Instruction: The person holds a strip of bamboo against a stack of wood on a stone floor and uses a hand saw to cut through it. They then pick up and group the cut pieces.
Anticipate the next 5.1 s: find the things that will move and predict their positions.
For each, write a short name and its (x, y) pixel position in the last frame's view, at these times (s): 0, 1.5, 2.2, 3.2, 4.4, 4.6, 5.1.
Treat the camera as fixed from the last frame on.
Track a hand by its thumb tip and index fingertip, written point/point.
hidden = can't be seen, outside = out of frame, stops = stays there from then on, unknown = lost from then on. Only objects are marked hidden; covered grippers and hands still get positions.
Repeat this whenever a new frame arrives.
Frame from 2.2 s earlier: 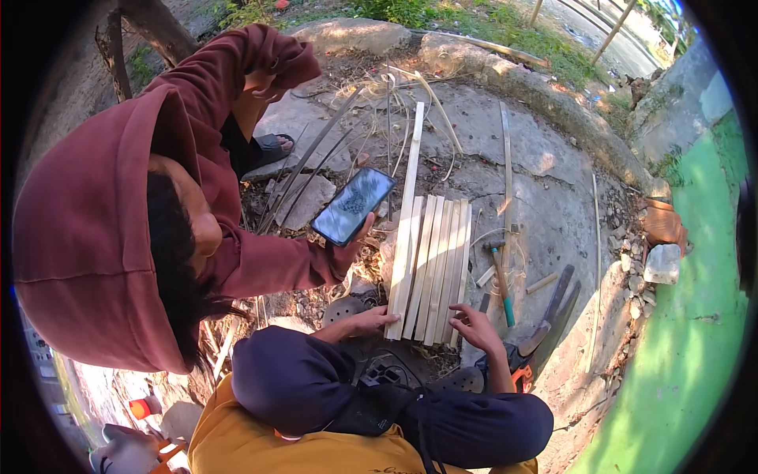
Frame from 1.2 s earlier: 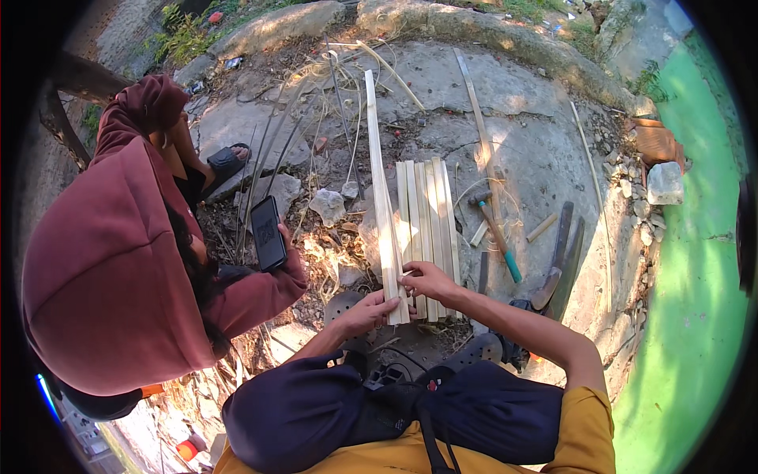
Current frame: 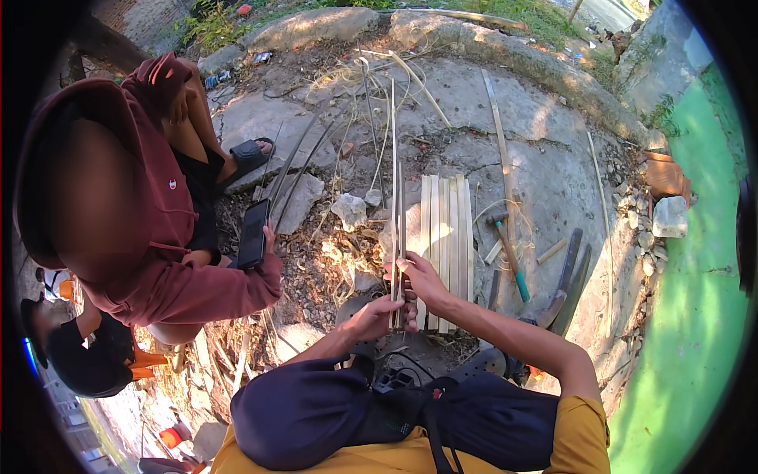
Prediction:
short bamboo slat: (402, 249) (401, 232) (392, 251) (392, 247) (407, 222) (405, 229) (406, 236)
left hand: (399, 296)/(416, 295) (393, 284)/(396, 303) (372, 272)/(398, 302) (382, 279)/(400, 303) (382, 263)/(407, 292) (384, 262)/(402, 290) (394, 270)/(405, 291)
right hand: (399, 256)/(394, 254) (391, 228)/(391, 226) (386, 236)/(392, 228) (385, 235)/(391, 227) (397, 217)/(386, 215) (396, 218)/(386, 217) (396, 218)/(387, 223)

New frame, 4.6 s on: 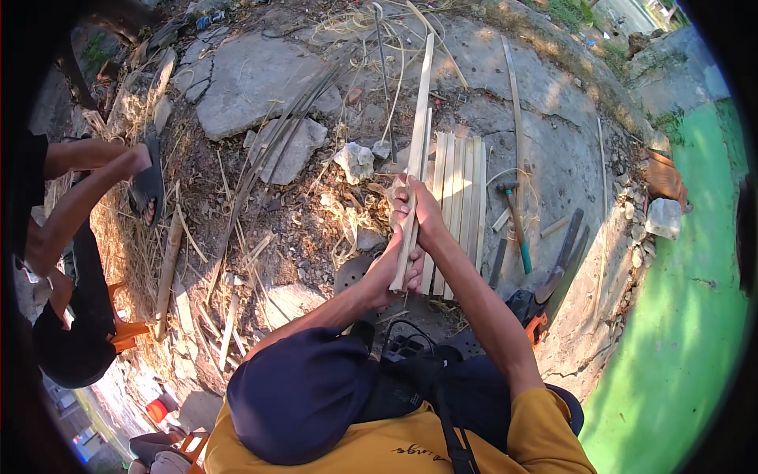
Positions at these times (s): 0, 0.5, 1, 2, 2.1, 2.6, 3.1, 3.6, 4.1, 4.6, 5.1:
long bamboo strip: (417, 156) (417, 159) (417, 155) (413, 159) (413, 157) (416, 161) (414, 160) (414, 161) (415, 155) (416, 146) (371, 73)
short bamboo slat: (420, 187) (419, 194) (419, 192) (457, 193) (454, 188) (419, 214) hidden hidden hidden hidden hidden
left hand: (396, 222)/(414, 254) (405, 231)/(416, 254) (408, 235)/(414, 257) (399, 232)/(419, 245) (399, 232)/(421, 250) (396, 230)/(421, 252) (396, 232)/(413, 255) (395, 233)/(413, 257) (393, 232)/(412, 257) (387, 233)/(407, 260) (354, 63)/(389, 91)
right hand: (410, 174)/(398, 172) (409, 174)/(396, 178) (406, 185)/(395, 185) (459, 170)/(458, 169) (456, 169)/(452, 168) (417, 177)/(418, 171) (413, 186)/(424, 170) (414, 189)/(423, 172) (412, 187)/(421, 176) (407, 185)/(403, 183) (367, 196)/(370, 177)

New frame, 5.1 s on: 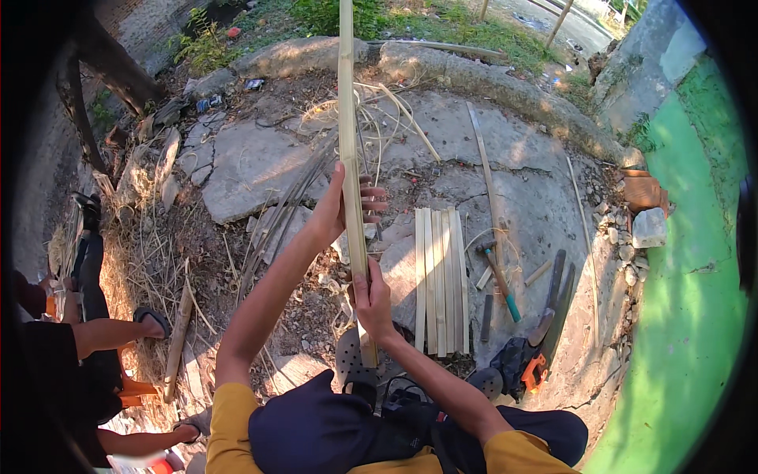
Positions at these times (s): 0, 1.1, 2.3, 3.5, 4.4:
long bamboo strip: (349, 166) (365, 185) (378, 225) (397, 231) (487, 210)
short bamboo slat: hidden hidden (318, 310) (328, 304) (400, 259)
stack of short bamboo slats: (442, 280) (442, 280) (450, 265) (460, 241) (460, 241)
left hand: (334, 160)/(366, 179) (346, 222)/(344, 242) (354, 264)/(348, 279) (356, 277)/(348, 291) (479, 220)/(460, 230)
right hand: (357, 272)/(358, 256) (487, 291)/(496, 282) (455, 296)/(480, 274) (521, 273)/(523, 266) (537, 351)/(546, 353)

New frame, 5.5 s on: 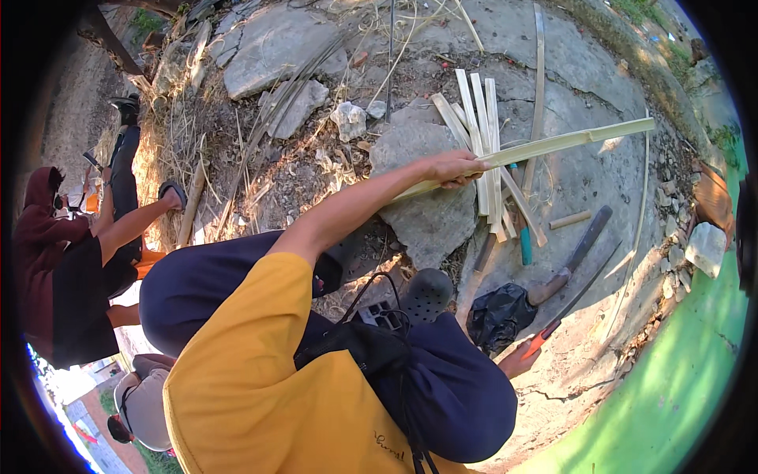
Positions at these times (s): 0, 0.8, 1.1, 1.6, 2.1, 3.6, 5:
long bamboo strip: (495, 159) (499, 146) (501, 148) (494, 149) stops
short bamboo slat: hidden (426, 182) (419, 187) (408, 194) (408, 192) (412, 190) (416, 190)
hand saw with orange handle: (564, 312) (579, 190) (483, 150) (466, 143) (484, 152) (490, 152) (483, 119)
left hand: (490, 163)/(472, 176) (481, 148)/(474, 170) (476, 142)/(470, 162) (469, 142)/(464, 163) (463, 145)/(459, 161) (465, 145)/(459, 147) (468, 144)/(462, 147)
right hand: (529, 338)/(538, 338) (563, 326)/(575, 313) (506, 295)/(515, 288) (503, 274)/(512, 275) (520, 281)/(526, 269) (537, 269)/(535, 252) (552, 246)/(548, 237)

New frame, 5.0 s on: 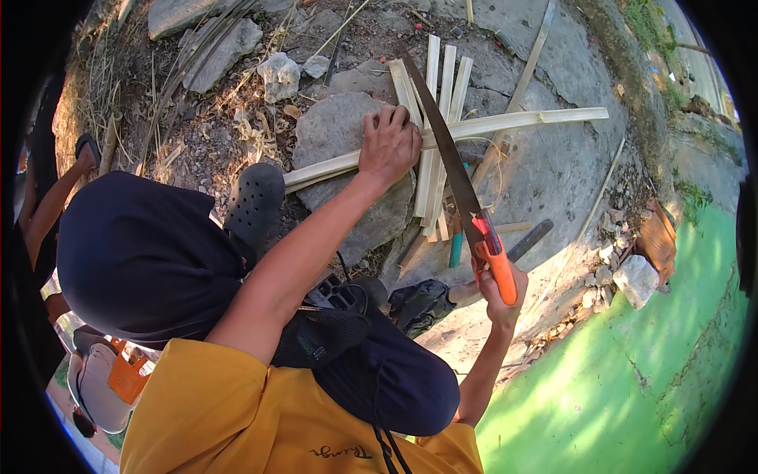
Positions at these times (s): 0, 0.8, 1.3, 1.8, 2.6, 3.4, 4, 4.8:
hand saw with orange handle: (465, 199) (450, 186) (452, 183) (454, 203) (445, 199) (440, 172) (458, 199) (453, 253)
right hand: (486, 271)/(483, 258) (460, 257)/(462, 256) (459, 252)/(461, 245) (461, 280)/(463, 281) (444, 270)/(451, 262) (448, 260)/(453, 260) (461, 272)/(459, 259) (436, 333)/(441, 317)

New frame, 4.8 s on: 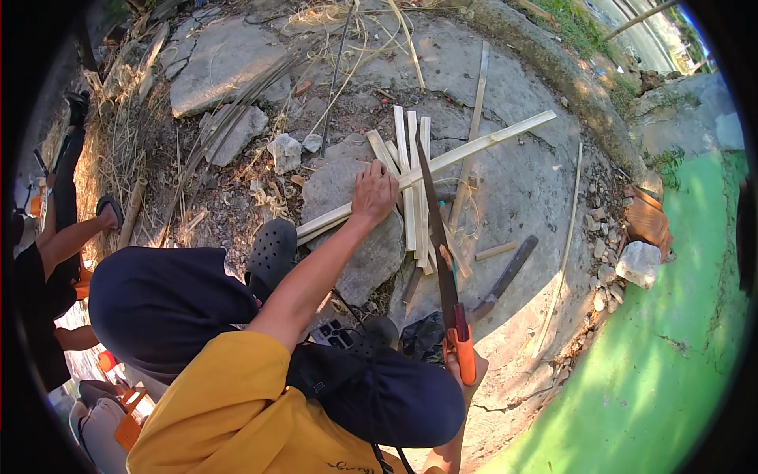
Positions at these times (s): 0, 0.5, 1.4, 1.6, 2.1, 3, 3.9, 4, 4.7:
long bamboo strip: (422, 171) (428, 185) (436, 240) (418, 246) (429, 248) (438, 244) (437, 244) (435, 242) (436, 236)
short bamboo slat: (340, 222) (336, 220) (354, 233) (336, 231) (346, 237) (353, 238) stops
hand saw with orange handle: (447, 273) (497, 296) (467, 279) (469, 273) (456, 278) (432, 290) (432, 298) (433, 269) (434, 284)
left hand: (394, 174)/(388, 179) (407, 180)/(394, 187) (413, 238)/(414, 227) (412, 239)/(414, 233) (412, 247)/(417, 232) (412, 240)/(415, 229) (423, 225)/(410, 234) stops
right hand: (448, 349)/(449, 333) (463, 369)/(472, 348) (436, 357)/(459, 337) (440, 356)/(452, 335) (428, 350)/(440, 332) (416, 356)/(425, 340) (416, 346)/(424, 328) (418, 339)/(427, 319) (420, 350)/(430, 329)

